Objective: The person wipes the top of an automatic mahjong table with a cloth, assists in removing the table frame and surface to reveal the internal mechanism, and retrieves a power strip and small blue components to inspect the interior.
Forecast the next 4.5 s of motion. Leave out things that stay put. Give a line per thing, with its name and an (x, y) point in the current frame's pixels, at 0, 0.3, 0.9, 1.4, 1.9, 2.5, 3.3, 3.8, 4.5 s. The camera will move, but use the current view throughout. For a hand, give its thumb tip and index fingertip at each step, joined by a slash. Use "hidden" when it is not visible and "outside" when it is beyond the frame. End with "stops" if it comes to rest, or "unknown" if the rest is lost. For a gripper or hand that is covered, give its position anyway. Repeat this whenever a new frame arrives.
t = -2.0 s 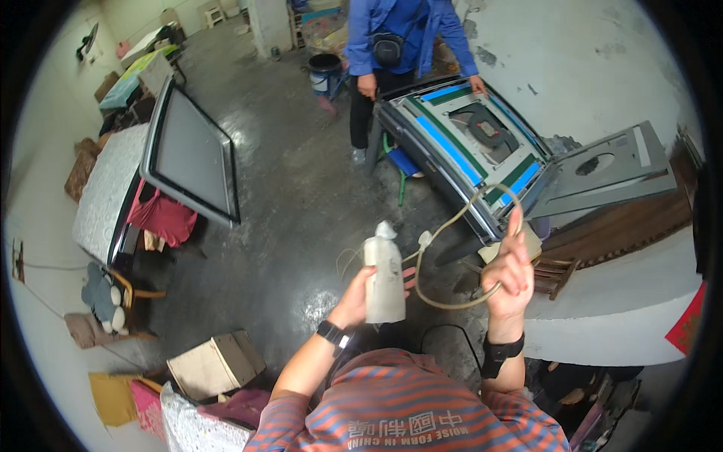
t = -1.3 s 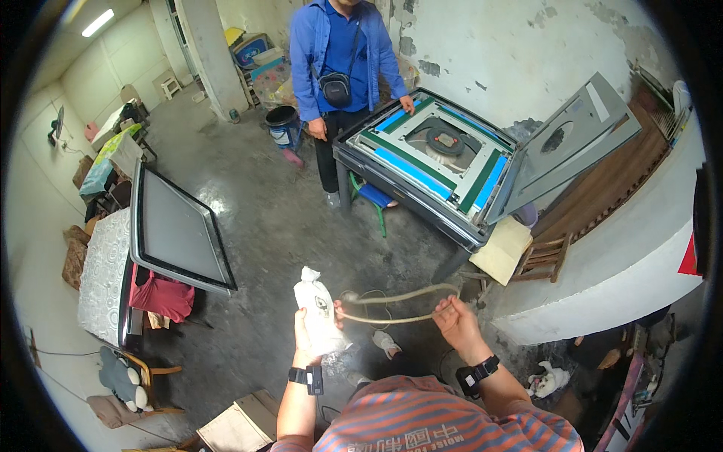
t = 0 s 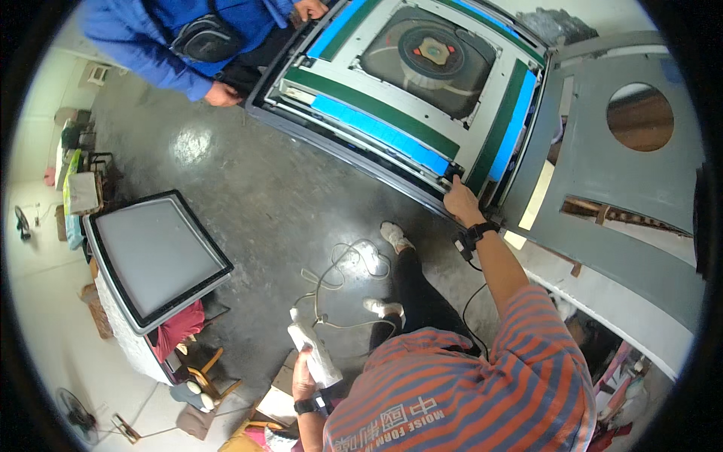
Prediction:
white power strip: (314, 353) (309, 335) (306, 330) (307, 325) (327, 294) (315, 197) (80, 298) (283, 265) (324, 240)
white plug on beige cord: hidden hidden hidden hidden hidden hidden (226, 442) (256, 368) hidden
left hand: (308, 348)/(319, 345) (305, 332)/(314, 330) (306, 327)/(315, 324) (308, 323)/(315, 317) (342, 299)/(315, 289) (273, 373)/(260, 365) (265, 451)/(269, 450) (248, 387)/(227, 388) (323, 418)/(324, 409)
right hand: (453, 195)/(456, 175) (452, 196)/(454, 180) (445, 182)/(457, 163) (448, 181)/(463, 166) (321, 304)/(320, 295) (308, 184)/(296, 187) (59, 310)/(65, 300) (270, 271)/(264, 267) (309, 246)/(309, 251)

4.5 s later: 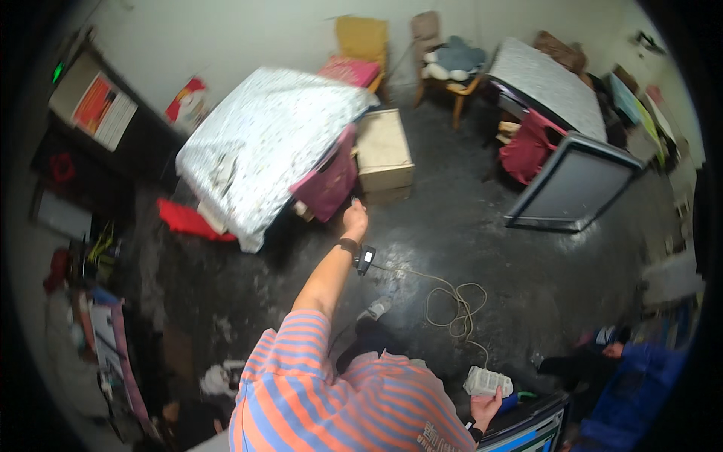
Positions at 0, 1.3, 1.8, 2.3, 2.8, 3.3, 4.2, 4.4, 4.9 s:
white power strip: (488, 383) (445, 374) (431, 360) (440, 355) stops
white plug on beige cord: hidden (371, 320) (367, 318) (419, 296) (414, 308) (361, 274) (363, 352) (381, 401) (435, 443)
white speckled tablecloth: (265, 147) (265, 147) (265, 147) (265, 147) (252, 150) (239, 140) (302, 108) stops
blue and white mahjong tile: hidden hidden hidden hidden hidden (229, 193) (295, 252) (405, 357) (522, 426)
left hand: (354, 201)/(360, 211) (353, 319)/(349, 322) (347, 329)/(345, 327) (379, 308)/(382, 302) (259, 247)/(252, 251) (215, 163)/(219, 164) (295, 259)/(303, 246) (393, 349)/(410, 342) (508, 420)/(521, 421)
right hand: (500, 385)/(496, 374) (447, 373)/(448, 374) (430, 366)/(427, 369) (393, 297)/(383, 297) (395, 317)/(387, 317) (341, 298)/(332, 297) (332, 347)/(325, 340) (353, 388)/(348, 380) (411, 435)/(406, 428)

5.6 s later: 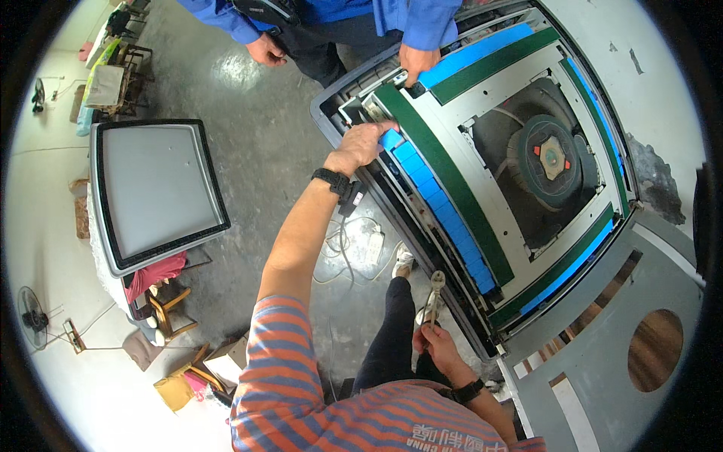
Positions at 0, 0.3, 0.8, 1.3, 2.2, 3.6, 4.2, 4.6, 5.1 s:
white plug on beige cord: (437, 280) (437, 274) (449, 276) (450, 272) (469, 139) (442, 137) (461, 128) (468, 135) (478, 141)
blue and white mahjong tile: (390, 139) (393, 142) (395, 141) (405, 146) (392, 229) (375, 208) (384, 186) (386, 189) (390, 191)
blue and white mahjong tile: (401, 151) (401, 151) (401, 151) (409, 160) (424, 209) (415, 189) (418, 172) (420, 170) (427, 156)
left hand: (379, 147)/(395, 127) (379, 146)/(399, 130) (401, 152)/(390, 139) (403, 157)/(394, 141) (413, 222)/(412, 197) (366, 185)/(401, 195) (347, 176)/(386, 174) (349, 174)/(390, 177) (375, 156)/(417, 159)
right hand: (423, 326)/(415, 337) (425, 322)/(416, 334) (433, 320)/(424, 331) (432, 315)/(423, 327) (420, 222)/(421, 194) (432, 194)/(420, 169) (433, 185)/(427, 162) (437, 182)/(432, 174) (472, 182)/(447, 185)

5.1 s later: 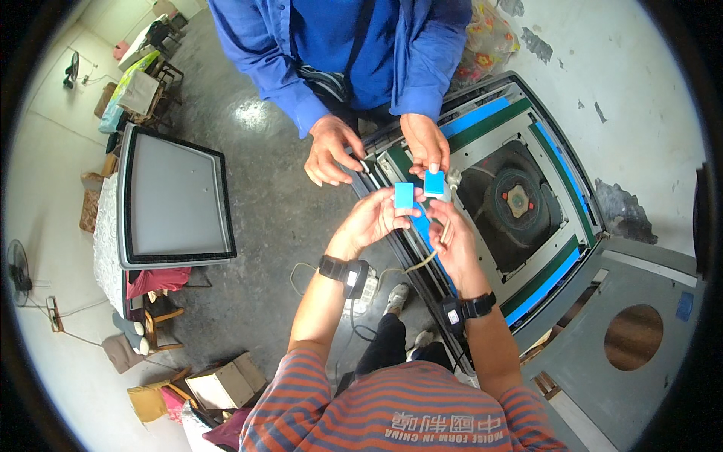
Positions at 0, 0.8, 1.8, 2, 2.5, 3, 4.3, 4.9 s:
white plug on beige cord: (454, 179) hidden (306, 423) (284, 443) (264, 446) (268, 446) (388, 399) (418, 394)
blue and white mahjong tile: (403, 197) (378, 273) (311, 448) outside outside outside outside outside
left hand: (392, 185)/(417, 190) (379, 277)/(385, 267) (315, 448)/(312, 444) outside outside outside outside outside
right hand: (450, 203)/(435, 207) (501, 259)/(497, 264) (327, 434)/(322, 432) (300, 448)/(301, 450) (276, 448)/(281, 450) (280, 450)/(284, 451) (386, 398)/(381, 402) (410, 391)/(403, 394)

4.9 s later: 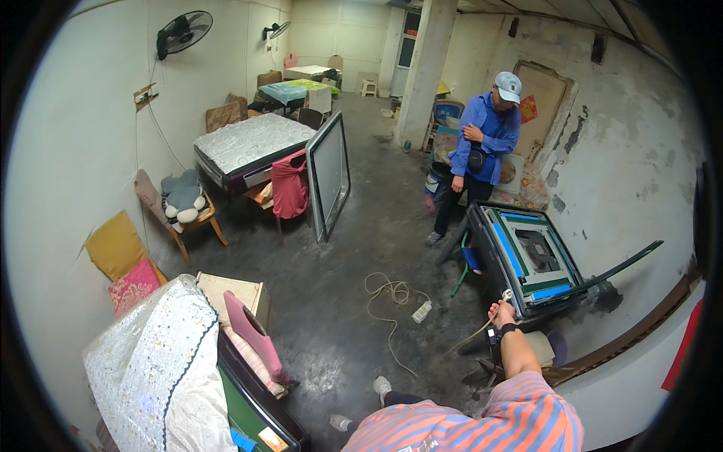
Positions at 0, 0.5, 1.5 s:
white plug on beige cord: (507, 295) (502, 278) (409, 289)
white speckled tablecloth: (158, 367) (157, 381) (213, 336)
left hand: outside outside (363, 323)/(354, 314)
right hand: (499, 301)/(495, 302) (495, 282)/(490, 284) (412, 298)/(414, 301)

